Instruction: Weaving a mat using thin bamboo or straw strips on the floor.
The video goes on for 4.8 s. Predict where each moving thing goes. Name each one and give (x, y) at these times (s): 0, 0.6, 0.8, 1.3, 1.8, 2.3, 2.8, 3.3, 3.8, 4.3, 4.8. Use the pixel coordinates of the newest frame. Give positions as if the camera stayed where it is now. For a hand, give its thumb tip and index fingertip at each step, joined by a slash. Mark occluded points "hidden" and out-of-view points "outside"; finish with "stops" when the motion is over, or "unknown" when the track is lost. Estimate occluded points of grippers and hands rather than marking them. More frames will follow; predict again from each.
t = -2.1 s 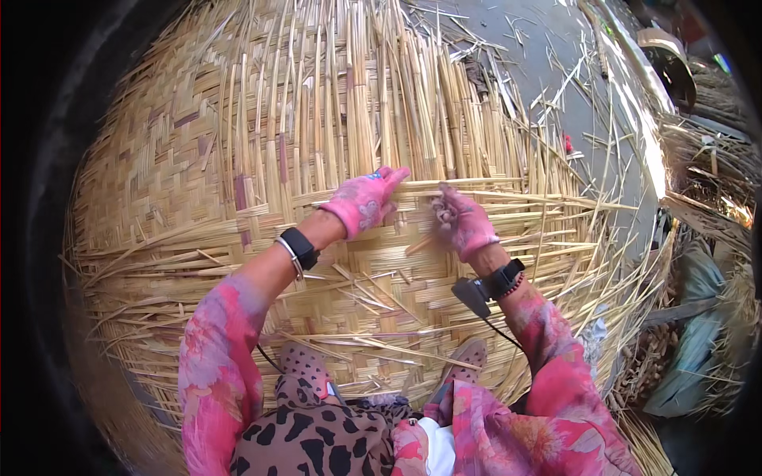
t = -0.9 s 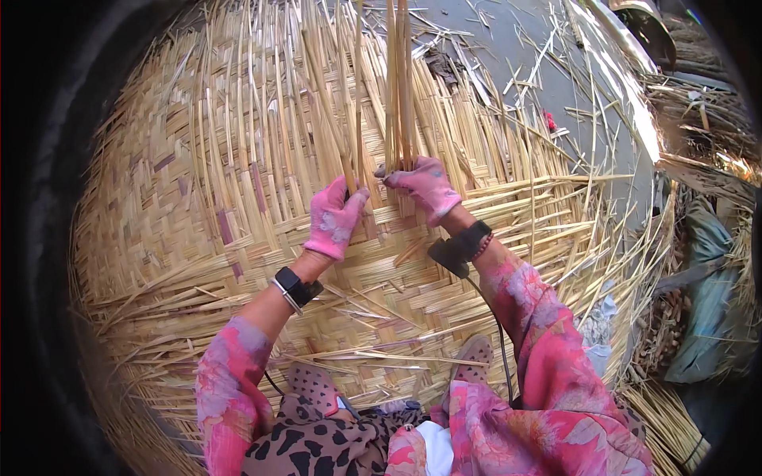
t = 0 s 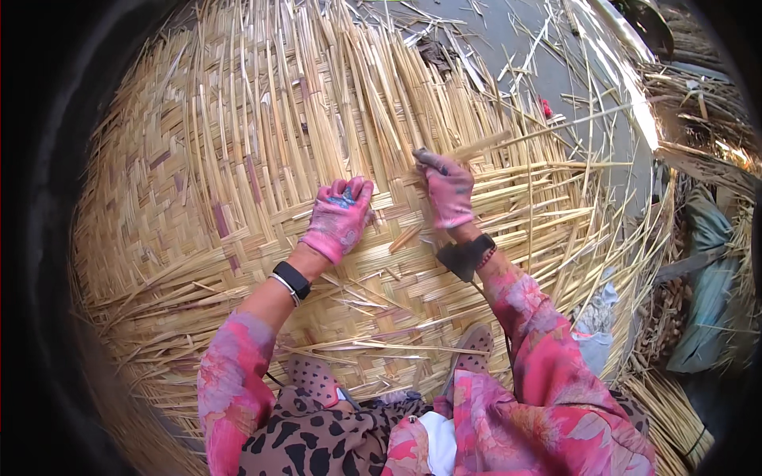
thin bamboo strip: (464, 152) (451, 154) (453, 151) (385, 156) hidden hidden hidden hidden hidden hidden hidden
long flat bamboo strip: hidden hidden hidden hidden hidden hidden hidden (565, 298) (583, 281) (684, 260) (565, 254)
bunch of short bamboo mat strips: hidden (454, 117) (457, 106) (428, 78) (445, 112) hidden hidden hidden hidden hidden hidden
left hand: (357, 217)/(363, 186) (413, 172)/(403, 179) (421, 184)/(411, 184) (395, 172)/(380, 187) (404, 218)/(409, 184) (378, 253)/(385, 205) (331, 256)/(337, 232) (326, 270)/(331, 252) (322, 284)/(329, 271) (322, 290)/(328, 280) (352, 261)/(353, 193)
right hand: (423, 164)/(416, 150) (464, 161)/(452, 154) (436, 149)/(431, 140) (428, 148)/(428, 140) (454, 156)/(461, 135) unknown

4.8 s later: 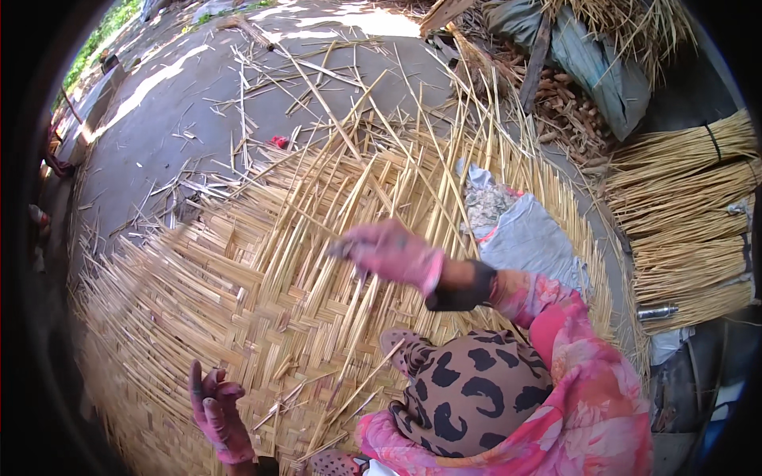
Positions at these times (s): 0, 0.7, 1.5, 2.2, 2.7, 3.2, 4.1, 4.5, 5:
long flat bamboo strip: (327, 244) (452, 140) (408, 133) (350, 63) (171, 421) (192, 429) (216, 443) (236, 437) (247, 415)
left hand: (201, 400)/(190, 363) (258, 395)/(257, 383) (277, 394)/(273, 377) (287, 408)/(280, 392) (179, 425)/(176, 413) (187, 437)/(188, 430) (209, 456)/(209, 445) (225, 451)/(222, 443) (227, 448)/(219, 436)
right hand: (337, 252)/(330, 252) (445, 147)/(445, 150) (401, 144)/(404, 134) (390, 108)/(377, 101) (334, 401)/(310, 387) (314, 258)/(297, 258) (262, 352)/(260, 352) (265, 367)/(269, 358) (275, 351)/(284, 336)

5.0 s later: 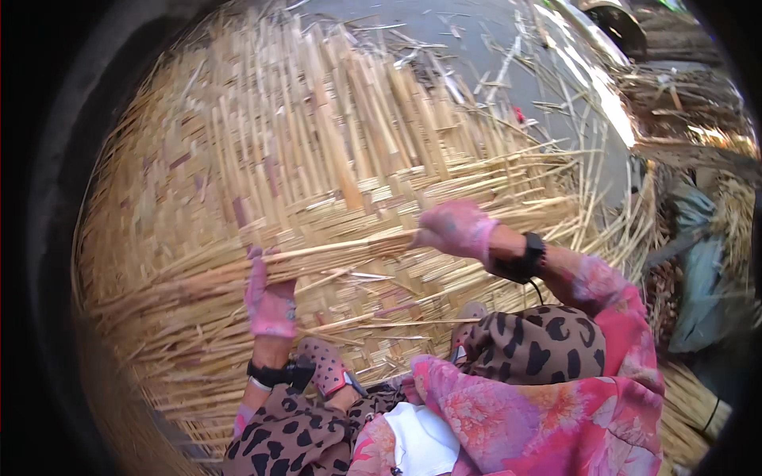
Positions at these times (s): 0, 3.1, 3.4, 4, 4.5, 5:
long flat bamboo strip: (316, 258) (182, 185) (186, 174) (201, 169) (215, 121) (230, 198)
bunch of long bamboo mat strips: hidden (256, 102) (246, 106) (205, 123) (191, 126) (210, 116)
left hand: (250, 263)/(250, 247) (190, 224)/(193, 224) (193, 213)/(197, 213) (211, 204)/(214, 205) (204, 205)/(206, 201) (214, 211)/(209, 212)
right hand: (413, 239)/(425, 236) (255, 174)/(262, 170) (247, 176)/(259, 167) (209, 184)/(217, 186) (197, 188)/(197, 184) (282, 175)/(290, 164)

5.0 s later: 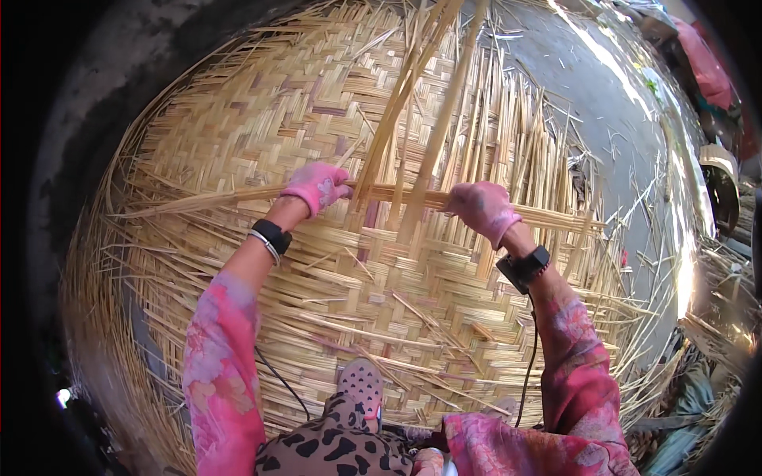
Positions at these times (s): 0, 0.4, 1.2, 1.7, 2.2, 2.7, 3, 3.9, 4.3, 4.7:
long flat bamboo strip: (369, 193) (362, 211) (417, 228) (415, 231) (406, 228) (451, 238) (456, 221) (459, 202) (455, 209) (445, 187)
bunch of bamboo mat strips: hidden hidden hidden hidden hidden (494, 170) (494, 170) (496, 157) (491, 148) (516, 158)
left hand: (341, 192)/(333, 188) (325, 211)/(315, 203) (318, 205)/(313, 202) (322, 205)/(314, 205) (363, 248)/(366, 214) (438, 245)/(433, 218) (441, 232)/(426, 229) (436, 226)/(418, 229) (433, 228)/(423, 226) (428, 220)/(417, 223)
right hand: (438, 210)/(448, 204) (426, 212)/(432, 214) (443, 228)/(448, 230) (468, 239)/(473, 237) (471, 232)/(478, 232) (493, 242)/(501, 241) (483, 232)/(486, 224) (468, 195)/(469, 195) (459, 199)/(465, 198) (474, 206)/(477, 208)

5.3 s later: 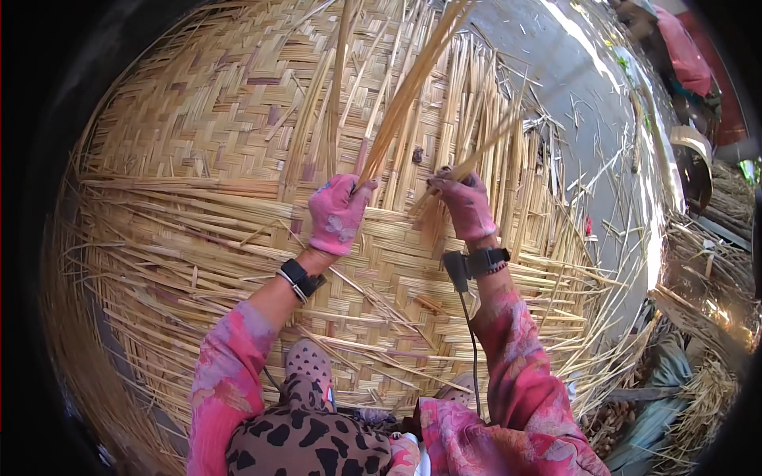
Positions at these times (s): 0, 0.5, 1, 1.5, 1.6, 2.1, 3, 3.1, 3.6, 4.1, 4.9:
long flat bamboo strip: (375, 155) (396, 200) (390, 206) (431, 207) (451, 212) (469, 219) (475, 174) (474, 176) (474, 190) stops
bunch of bamboo mat strips: (482, 149) (431, 141) (431, 141) hidden hidden hidden hidden hidden hidden hidden hidden
bunch of bamboo mat strips: hidden hidden hidden hidden hidden (502, 154) (479, 131) (467, 130) (482, 125) (485, 137) (464, 119)
left hand: (369, 184)/(355, 190) (388, 201)/(378, 196) (385, 241)/(381, 197) (402, 221)/(415, 183) (427, 223)/(439, 188) (448, 224)/(432, 212) (442, 200)/(432, 198) (442, 200)/(434, 198) (444, 207)/(439, 200) (441, 208)/(440, 202) (447, 204)/(443, 201)
right hand: (436, 182)/(437, 173) (450, 208)/(451, 202) (442, 208)/(451, 206) (493, 225)/(504, 226) (494, 228)/(508, 229) (496, 223)/(506, 219) (447, 179)/(453, 181) (447, 176)/(452, 178) (450, 177)/(452, 178) (468, 181)/(463, 180) (443, 182)/(446, 179)

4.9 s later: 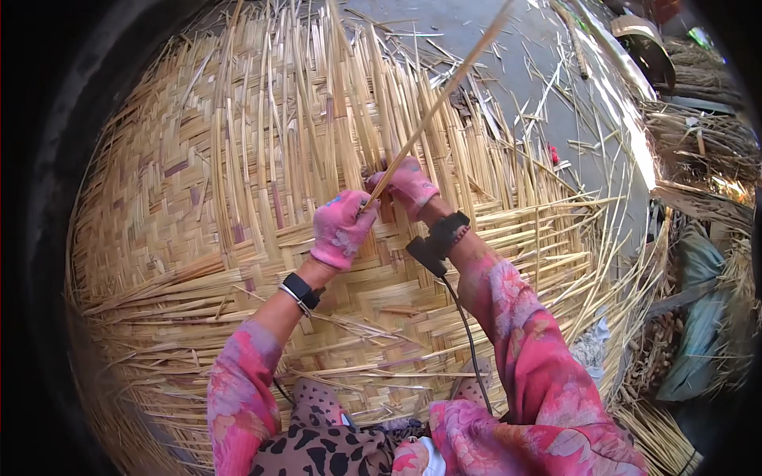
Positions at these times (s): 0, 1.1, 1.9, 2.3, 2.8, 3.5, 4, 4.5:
long flat bamboo strip: (387, 176) (374, 212) (413, 202) (447, 202) (442, 194) (453, 186) (435, 164) (416, 159)
bunch of bamboo mat strips: (363, 107) (385, 144) hidden hidden hidden hidden hidden hidden
bunch of short bamboo mat strips: hidden hidden hidden hidden hidden (461, 144) (456, 143) (444, 124)
left hand: (370, 203)/(365, 202) (351, 248)/(348, 206) (380, 227)/(387, 192) (434, 210)/(415, 205) (427, 207)/(406, 206) (435, 205)/(409, 206) (424, 191)/(401, 200) (416, 183)/(399, 196)
right hand: (365, 180)/(369, 175) (418, 196)/(427, 188) (460, 202)/(469, 197) (469, 200)/(472, 200) (435, 232)/(439, 226) (451, 197)/(442, 173) (426, 183)/(432, 175) (434, 179)/(435, 172)

